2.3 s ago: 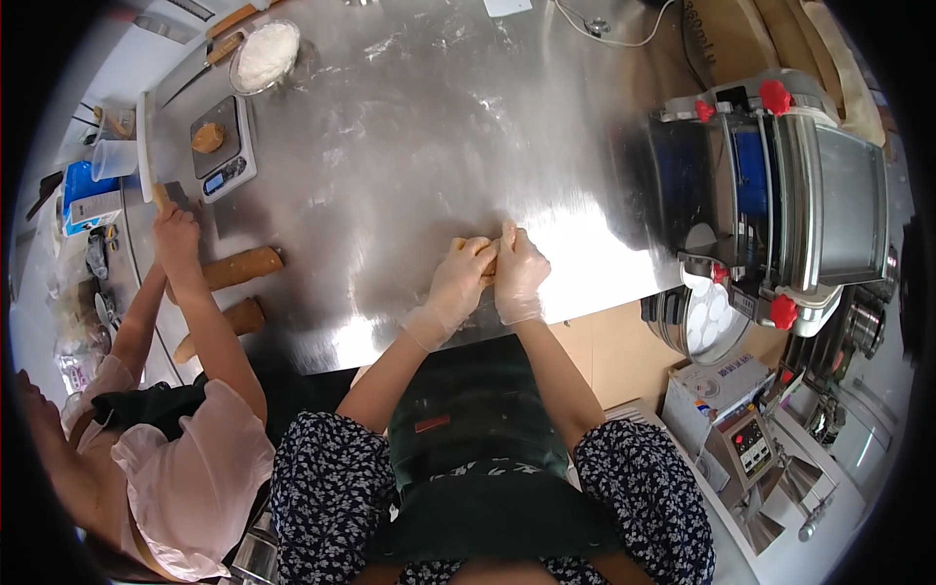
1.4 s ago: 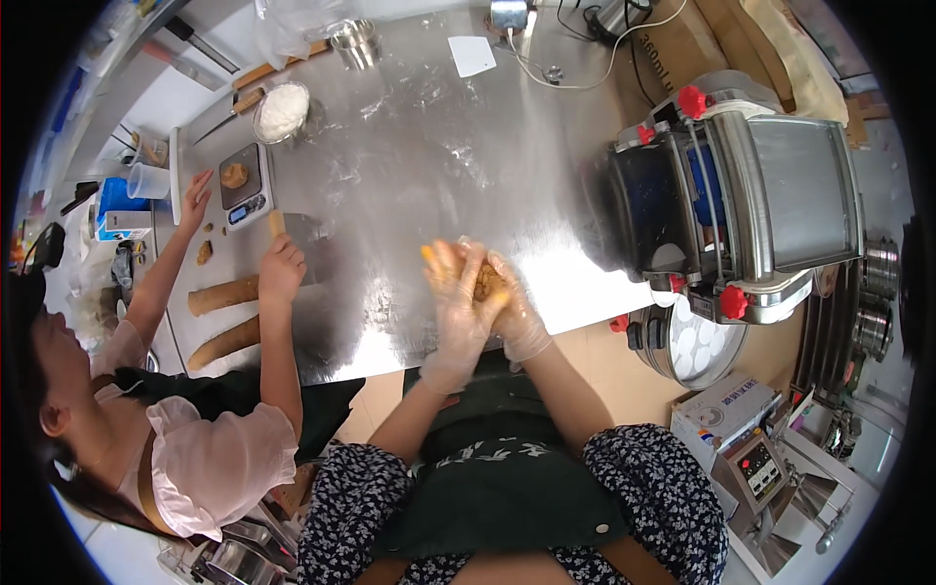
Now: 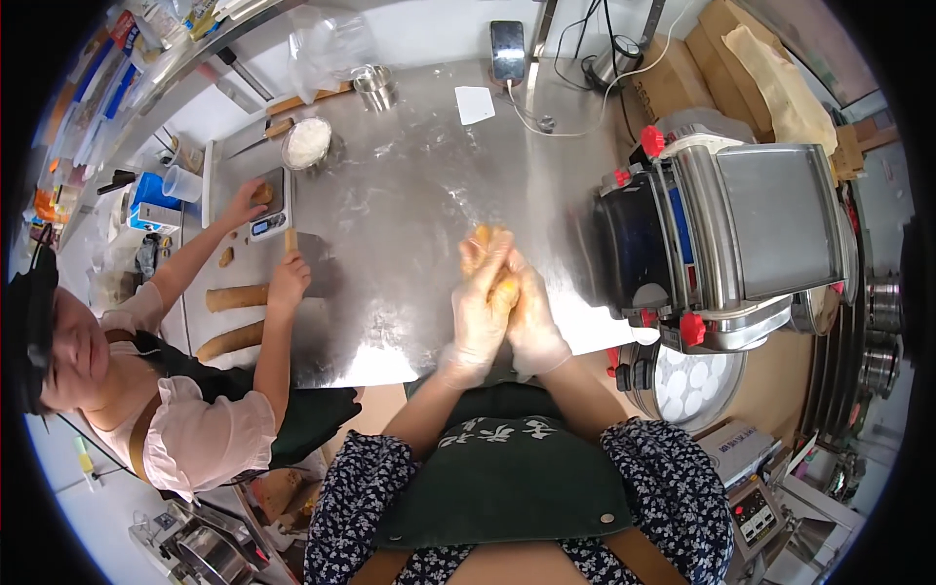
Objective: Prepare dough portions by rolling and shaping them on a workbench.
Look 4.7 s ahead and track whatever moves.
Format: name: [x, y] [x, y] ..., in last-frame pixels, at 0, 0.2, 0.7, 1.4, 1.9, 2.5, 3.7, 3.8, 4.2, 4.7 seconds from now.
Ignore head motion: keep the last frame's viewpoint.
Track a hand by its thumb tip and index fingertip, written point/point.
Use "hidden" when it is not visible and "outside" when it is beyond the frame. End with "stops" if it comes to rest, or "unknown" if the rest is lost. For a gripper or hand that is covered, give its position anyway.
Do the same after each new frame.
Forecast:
brown dough ball: [497, 281] [488, 278] [490, 275] [494, 274] [491, 277] [486, 281] [463, 301] [454, 297] stops
left hand: [512, 280]/[500, 242] [511, 281]/[493, 227] [491, 262]/[487, 223] [488, 261]/[488, 213] [489, 260]/[484, 213] [476, 262]/[469, 231] [457, 304]/[449, 279] [450, 310]/[444, 286] [434, 308]/[438, 278] [443, 304]/[447, 275]
right hand: [519, 250]/[487, 234] [516, 237]/[464, 242] [514, 239]/[468, 235] [504, 235]/[473, 237] [481, 241]/[455, 237] [490, 252]/[461, 242] [484, 285]/[481, 279] [479, 285]/[483, 268] [454, 289]/[465, 262] [448, 282]/[463, 258]

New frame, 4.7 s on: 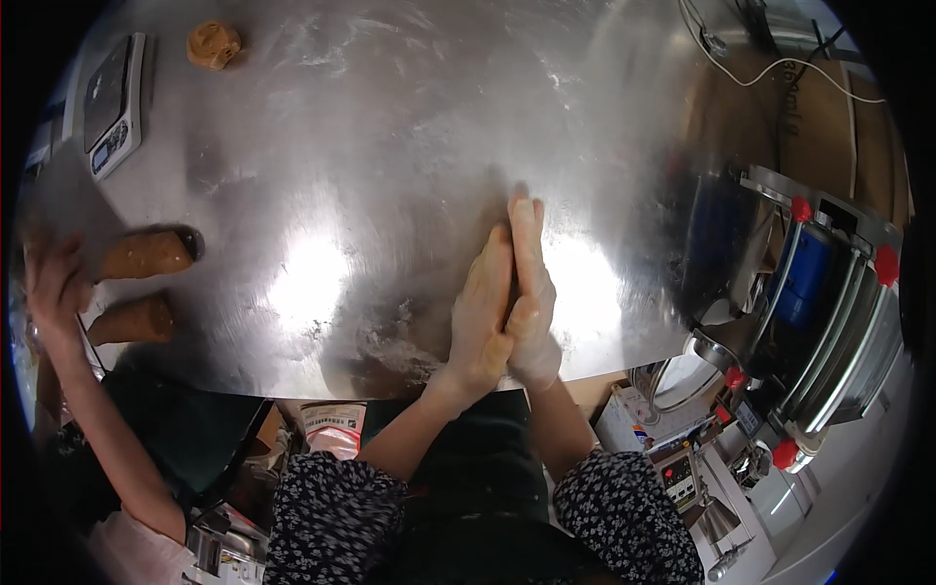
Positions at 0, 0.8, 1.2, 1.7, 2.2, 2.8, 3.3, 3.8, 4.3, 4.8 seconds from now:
brown dough ball: [510, 300] [504, 309] [504, 309] [512, 310] [505, 313] [515, 316] [518, 311] [523, 306] [520, 281] [590, 325]
left hand: [506, 328]/[494, 229] [498, 324]/[476, 239] [501, 313]/[485, 220] [501, 344]/[499, 248] [494, 328]/[482, 242] [508, 344]/[502, 256] [505, 323]/[491, 244] [515, 302]/[513, 229] [447, 290]/[433, 245] [455, 284]/[456, 245]
right hand: [531, 291]/[535, 206] [523, 307]/[531, 226] [528, 333]/[528, 236] [537, 315]/[530, 221] [544, 324]/[540, 224] [554, 292]/[550, 210] [553, 310]/[547, 224] [550, 293]/[539, 227] [511, 315]/[511, 257] [563, 342]/[592, 296]

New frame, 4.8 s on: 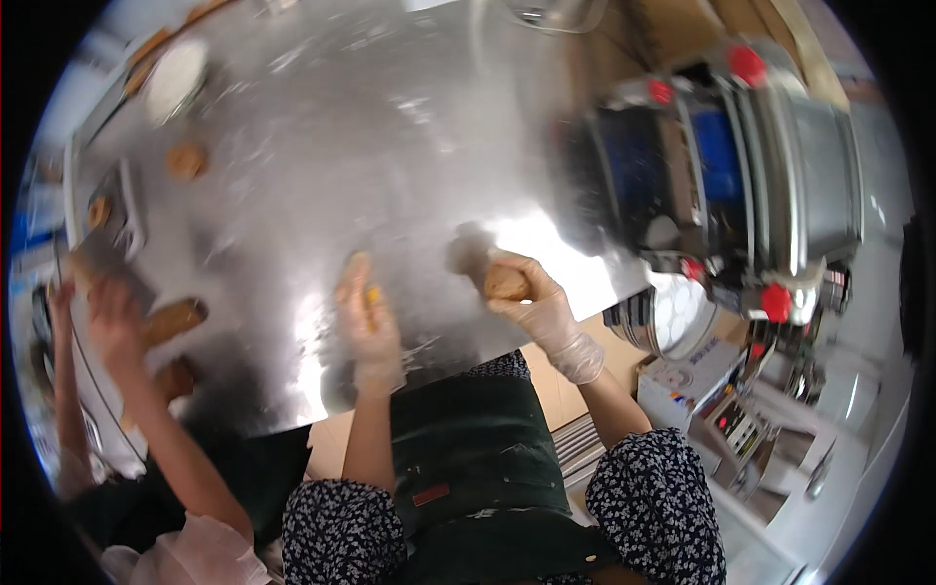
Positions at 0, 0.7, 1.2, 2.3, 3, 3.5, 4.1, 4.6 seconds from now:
brown dough ball: [505, 282] [644, 281] [639, 270] hidden hidden hidden hidden hidden
left hand: [377, 291]/[364, 261] [475, 260]/[465, 238] [419, 278]/[406, 276] [445, 272]/[384, 223] [316, 176]/[329, 138] [272, 193]/[302, 160] [331, 313]/[294, 293] [333, 308]/[298, 286]
right hand: [488, 307]/[494, 257] [634, 286]/[649, 274] [634, 275]/[648, 267] [444, 226]/[433, 193] [368, 212]/[356, 207] [342, 309]/[337, 296] [526, 203]/[534, 175] [528, 200]/[535, 174]

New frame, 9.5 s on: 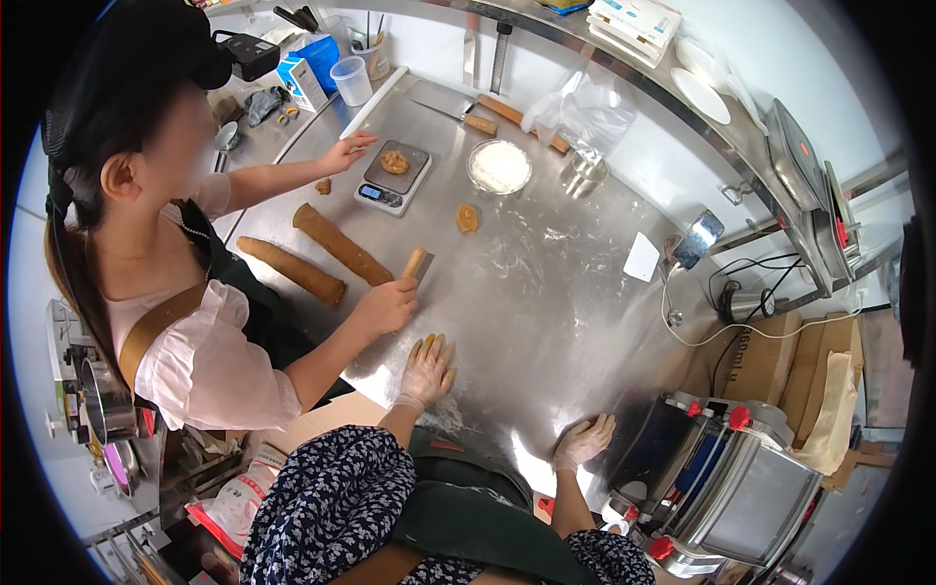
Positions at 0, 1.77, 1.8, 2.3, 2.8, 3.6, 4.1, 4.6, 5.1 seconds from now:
brown dough piece: [468, 218] [468, 218] [468, 218] [468, 218] [461, 210] [521, 410] [511, 405] [508, 408] [511, 398]
lumpy brown dough piece: [393, 161] [393, 161] [393, 161] [393, 161] [436, 208] [457, 249] stops
right hand: [589, 424]/[605, 415] [589, 423]/[605, 415] [589, 424]/[604, 415] [586, 427]/[603, 416] [586, 429]/[603, 418] [544, 398]/[550, 392] [523, 379]/[529, 375] [512, 363]/[519, 370] [526, 367]/[526, 370]

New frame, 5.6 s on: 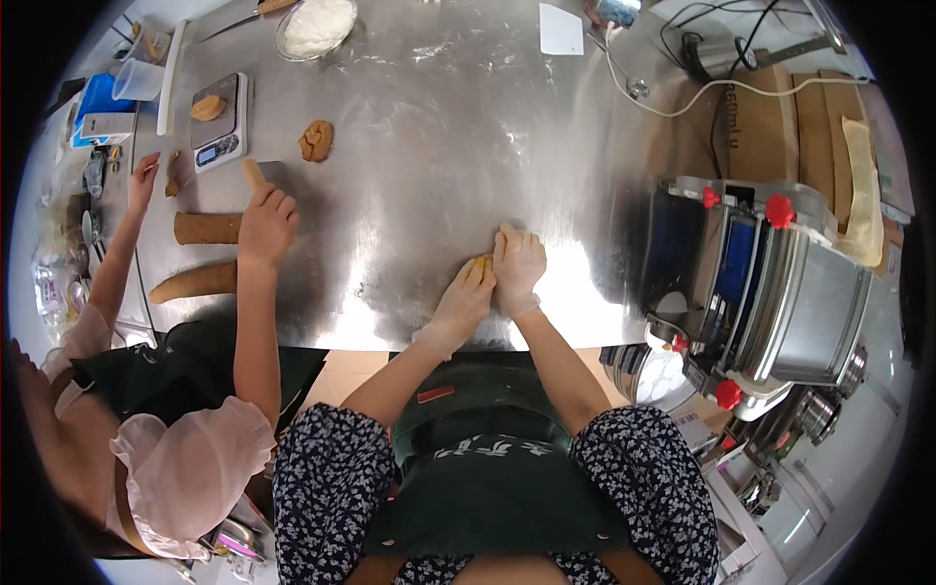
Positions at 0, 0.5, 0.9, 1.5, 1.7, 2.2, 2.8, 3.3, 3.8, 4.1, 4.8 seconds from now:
left hand: [488, 294]/[492, 277] [477, 279]/[499, 266] [477, 284]/[493, 255] [489, 285]/[483, 264] [489, 280]/[485, 267] [485, 277]/[484, 253] [495, 275]/[493, 272] [490, 285]/[494, 274] [500, 293]/[506, 278] [487, 284]/[504, 268] [479, 252]/[495, 240]
right hand: [499, 236]/[502, 233] [513, 253]/[509, 254] [506, 244]/[512, 232] [471, 221]/[484, 224] [468, 214]/[485, 226] [487, 218]/[499, 237] [505, 224]/[512, 238] [502, 234]/[507, 236] [517, 241]/[519, 241] [507, 246]/[513, 246] [535, 275]/[531, 267]

